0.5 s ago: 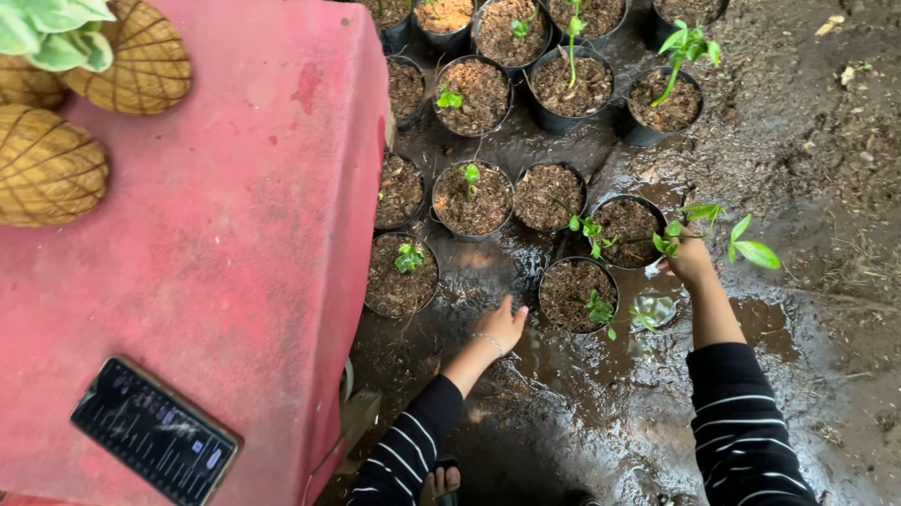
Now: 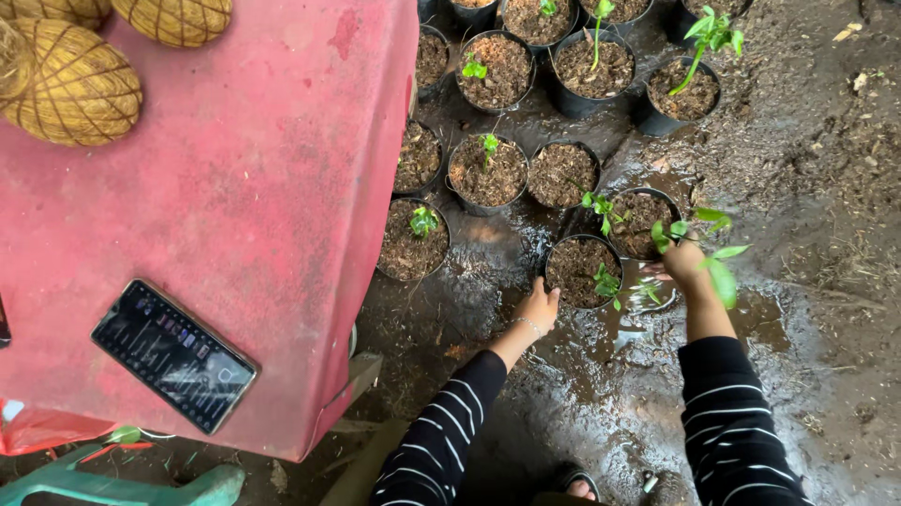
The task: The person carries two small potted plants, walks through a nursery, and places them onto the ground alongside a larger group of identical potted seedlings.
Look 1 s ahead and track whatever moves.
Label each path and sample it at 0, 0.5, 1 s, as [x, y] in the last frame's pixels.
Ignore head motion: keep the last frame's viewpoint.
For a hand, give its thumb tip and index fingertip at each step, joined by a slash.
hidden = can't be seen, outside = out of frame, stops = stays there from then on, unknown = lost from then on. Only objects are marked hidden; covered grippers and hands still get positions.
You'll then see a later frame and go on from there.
black pot with long-stemmed leafy seedling: [641, 225] [650, 235] [662, 244]
right hand: [665, 240]/[675, 230] [658, 262]/[664, 250] [675, 279]/[672, 264]

